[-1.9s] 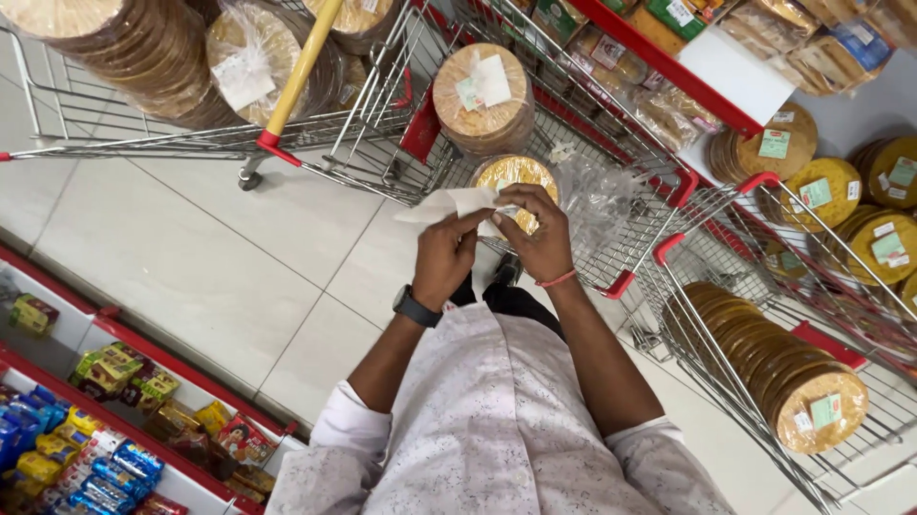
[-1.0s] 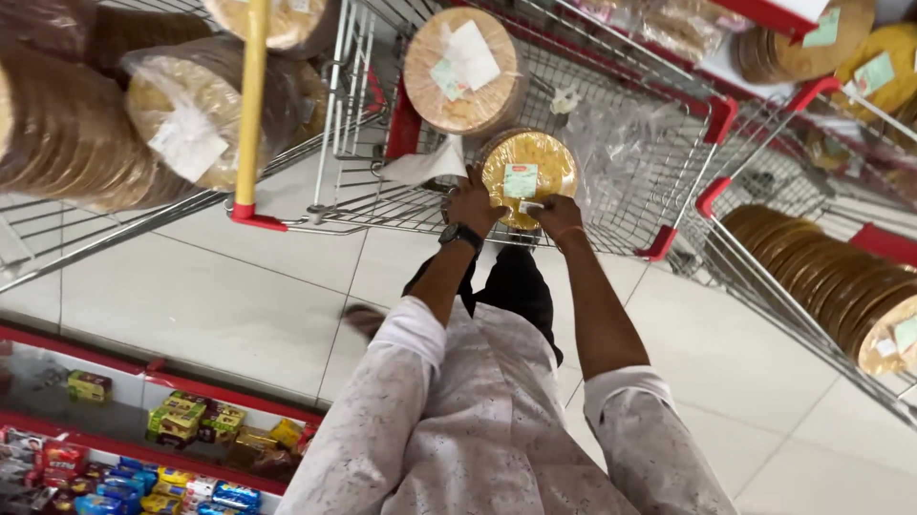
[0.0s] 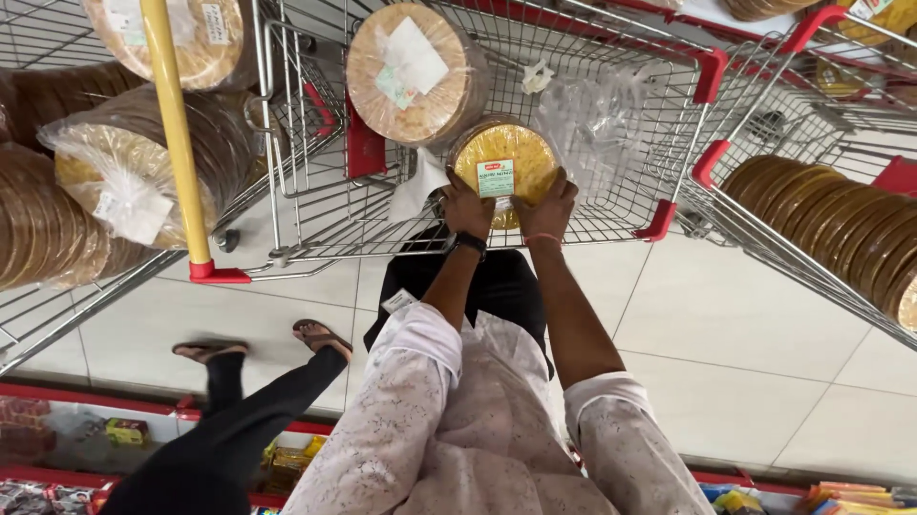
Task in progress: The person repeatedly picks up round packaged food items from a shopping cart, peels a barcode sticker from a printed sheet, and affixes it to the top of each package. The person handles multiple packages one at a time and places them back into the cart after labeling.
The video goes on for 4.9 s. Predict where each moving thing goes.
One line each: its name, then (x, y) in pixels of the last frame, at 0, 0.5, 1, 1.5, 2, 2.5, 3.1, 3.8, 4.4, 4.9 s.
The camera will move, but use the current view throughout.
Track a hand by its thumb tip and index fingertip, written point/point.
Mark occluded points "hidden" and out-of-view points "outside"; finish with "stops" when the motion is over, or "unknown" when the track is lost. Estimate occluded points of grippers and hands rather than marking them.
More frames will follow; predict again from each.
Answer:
round yellow food package: (506, 172) (547, 174) (782, 213) outside outside outside stops
white sticker backing sheet: (418, 186) (439, 166) (595, 145) (902, 176) (882, 184) (799, 209) (575, 206) (541, 198) (673, 152) (640, 162)
small barcode sticker: (503, 205) (537, 211) (732, 244) outside (915, 325) outside stops
left hand: (493, 200)/(444, 169) (527, 208)/(479, 162) (704, 217)/(693, 168) outside (916, 296)/outside (821, 271)/(839, 257) (586, 254)/(591, 228) (525, 221)/(539, 206) (680, 158)/(695, 156) (617, 195)/(650, 186)
right hand: (512, 201)/(561, 166) (547, 206)/(600, 183) (782, 237)/(826, 229) outside outside (855, 271)/(874, 261) (598, 261)/(612, 241) (549, 241)/(556, 233) (701, 217)/(707, 214) (698, 200)/(699, 198)

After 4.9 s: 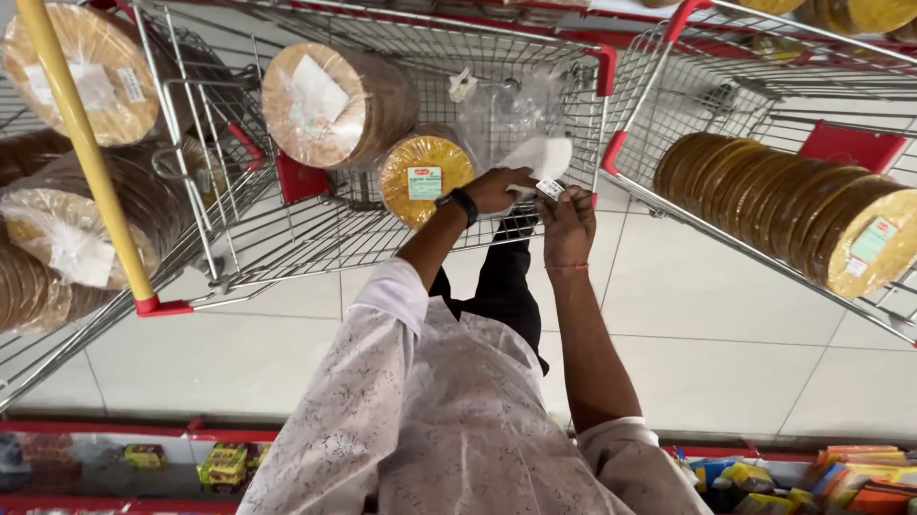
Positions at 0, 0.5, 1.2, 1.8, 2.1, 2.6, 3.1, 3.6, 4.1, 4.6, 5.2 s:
round yellow food package: (426, 179) (426, 179) (426, 179) (413, 189) (413, 188) (493, 209) (809, 269) (837, 274) (826, 274) (837, 284) (891, 288)
white sticker backing sheet: (537, 159) (514, 189) stops
small barcode sticker: (549, 187) (429, 218) (418, 213) (442, 223) (457, 229) (488, 242) (773, 294) (814, 297) (809, 299) (827, 310) (823, 296)
left hand: (513, 194)/(541, 182) (413, 218)/(409, 210) (415, 220)/(367, 190) (419, 218)/(364, 190) (415, 219)/(364, 193) (463, 230)/(425, 194) (761, 272)/(768, 228) (805, 284)/(829, 230) (821, 281)/(812, 214) (823, 293)/(827, 222) (751, 275)/(749, 242)
right hand: (566, 193)/(566, 190) (439, 212)/(439, 211) (421, 213)/(432, 207) (426, 213)/(464, 180) (418, 219)/(466, 182) (521, 237)/(555, 207) (822, 305)/(860, 294) (834, 306)/(876, 295) (842, 309)/(863, 294) (855, 315)/(904, 316) (882, 301)/outside

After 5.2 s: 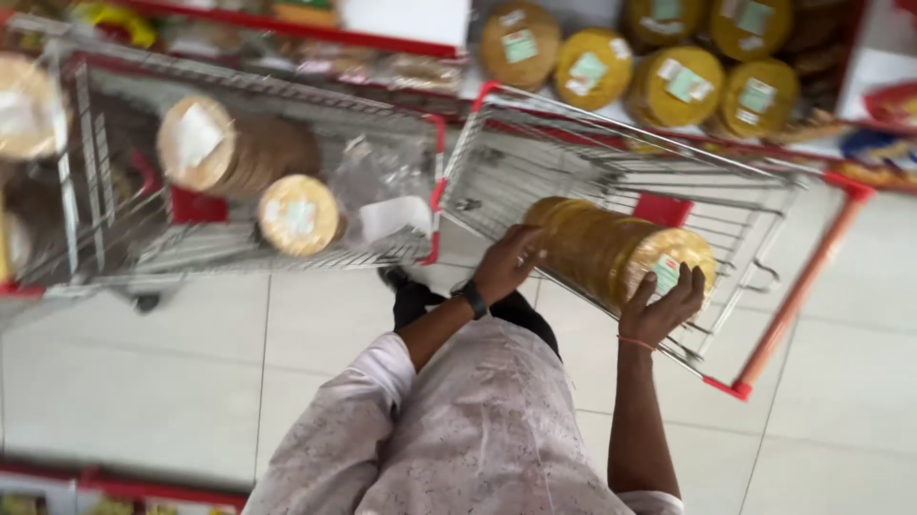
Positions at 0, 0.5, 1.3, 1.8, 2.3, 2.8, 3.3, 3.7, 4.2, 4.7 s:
round yellow food package: (669, 270) (625, 237) stops
white sticker backing sheet: (394, 219) (394, 219) (381, 199) (403, 214) (391, 208) (416, 189) (403, 154) stops
crumpled clear plastic bag: (380, 179) (380, 179) (380, 179) (374, 173) (388, 181) (389, 168) (375, 174) (361, 159) stops
small barcode sticker: (627, 285) (609, 267) (609, 267) (609, 267) (609, 267) (609, 267) (609, 267) (609, 267) hidden hidden
left hand: (543, 254)/(542, 227) (314, 246)/(293, 229) (267, 253)/(247, 218) (317, 219)/(319, 199) (353, 215)/(339, 212) (382, 208)/(371, 185) (239, 190)/(229, 181) (190, 143)/(158, 123) (207, 149)/(194, 140) (193, 165)/(183, 148)
right hand: (648, 275)/(684, 265) (361, 241)/(363, 215) (319, 198)/(325, 201) (293, 217)/(302, 207) (374, 209)/(384, 202) (392, 194)/(398, 175) (376, 195)/(383, 164) (328, 195)/(331, 182) (204, 164)/(201, 158) (181, 146)/(163, 133)

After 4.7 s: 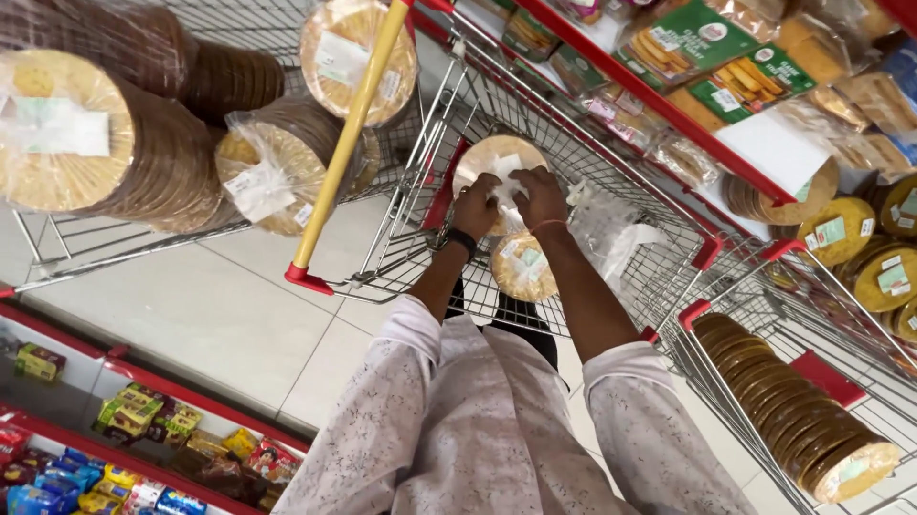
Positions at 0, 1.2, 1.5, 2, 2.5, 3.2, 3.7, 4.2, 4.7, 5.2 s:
bagged stack of round tan packages: (500, 182) (486, 189) (481, 192) (482, 192) (490, 198) (495, 199) (500, 192) (492, 194) (497, 183) (486, 194)
printed barcode sticker sheet: (503, 179) (503, 179) (503, 179) (503, 179) (503, 179) (503, 179) (503, 179) (503, 179) (503, 179) (522, 176)
left hand: (493, 202)/(496, 184) (495, 208)/(505, 174) (498, 217)/(501, 174) (501, 214)/(499, 174) (491, 216)/(500, 181) (483, 155)/(481, 141) (477, 134)/(478, 120) (483, 143)/(480, 127) (492, 216)/(495, 191) (476, 237)/(475, 206)
right hand: (517, 197)/(510, 177) (523, 204)/(513, 196) (516, 204)/(512, 195) (503, 226)/(504, 218) (520, 239)/(511, 216) (509, 227)/(517, 225) (519, 247)/(523, 244) (518, 242)/(516, 240) (524, 209)/(538, 193) (521, 199)/(535, 197)

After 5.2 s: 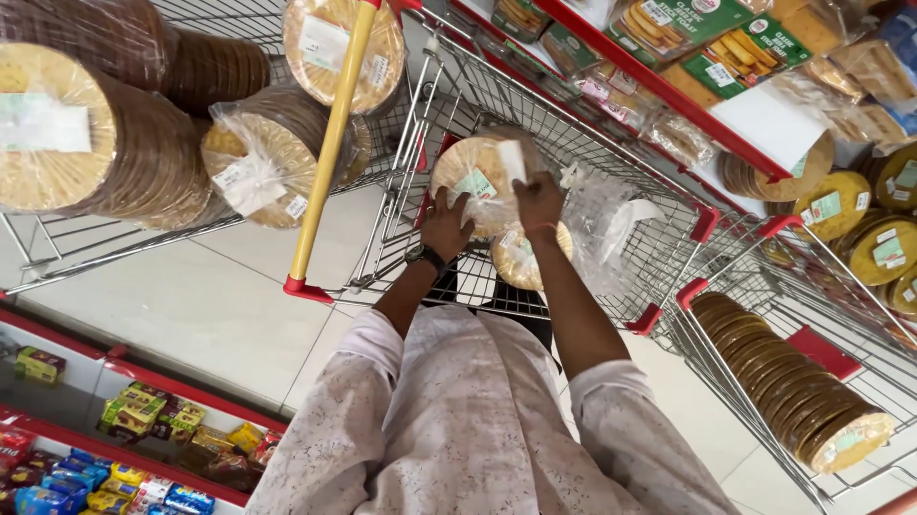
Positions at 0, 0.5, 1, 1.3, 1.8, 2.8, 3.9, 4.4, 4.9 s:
printed barcode sticker sheet: (512, 162) (501, 218) (496, 235) (509, 250) (543, 269) (512, 258) (499, 288) (493, 288) (486, 291)
left hand: (469, 225)/(466, 194) (493, 213)/(500, 213) (490, 243)/(490, 218) (502, 259)/(497, 222) (522, 286)/(521, 250) (488, 274)/(480, 245) (473, 283)/(484, 265) (469, 282)/(479, 263) (466, 287)/(475, 272)
right hand: (512, 185)/(526, 183) (504, 238)/(522, 224) (482, 265)/(504, 228) (503, 283)/(514, 246) (570, 281)/(563, 265) (534, 310)/(557, 278) (525, 297)/(527, 294) (520, 296)/(523, 293) (508, 292)/(511, 290)

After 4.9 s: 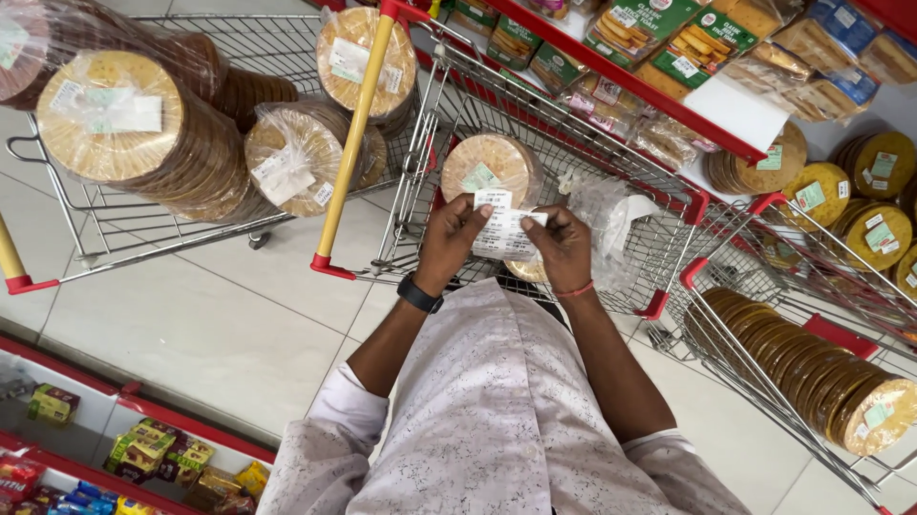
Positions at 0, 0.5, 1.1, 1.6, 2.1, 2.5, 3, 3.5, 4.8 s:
bagged stack of round tan packages: (489, 173) (489, 173) (488, 172) (490, 168) (493, 174) (490, 168) (495, 161) (504, 162) (498, 169)
printed barcode sticker sheet: (506, 227) (460, 258) (464, 250) (462, 251) (461, 248) (460, 256) (433, 214) (474, 236) (483, 262)
left hand: (489, 211)/(496, 202) (447, 244)/(445, 236) (451, 238)/(452, 238) (450, 240)/(451, 236) (450, 236)/(451, 233) (460, 228)/(458, 230) (494, 198)/(510, 171) (520, 203)/(506, 200) (511, 210)/(507, 201)
right hand: (526, 223)/(529, 221) (521, 189)/(513, 187) (503, 186)/(532, 158) (506, 176)/(526, 144) (517, 164)/(528, 164) (527, 165)/(537, 144) (516, 198)/(518, 185) (523, 186)/(534, 179) (527, 170)/(541, 157)

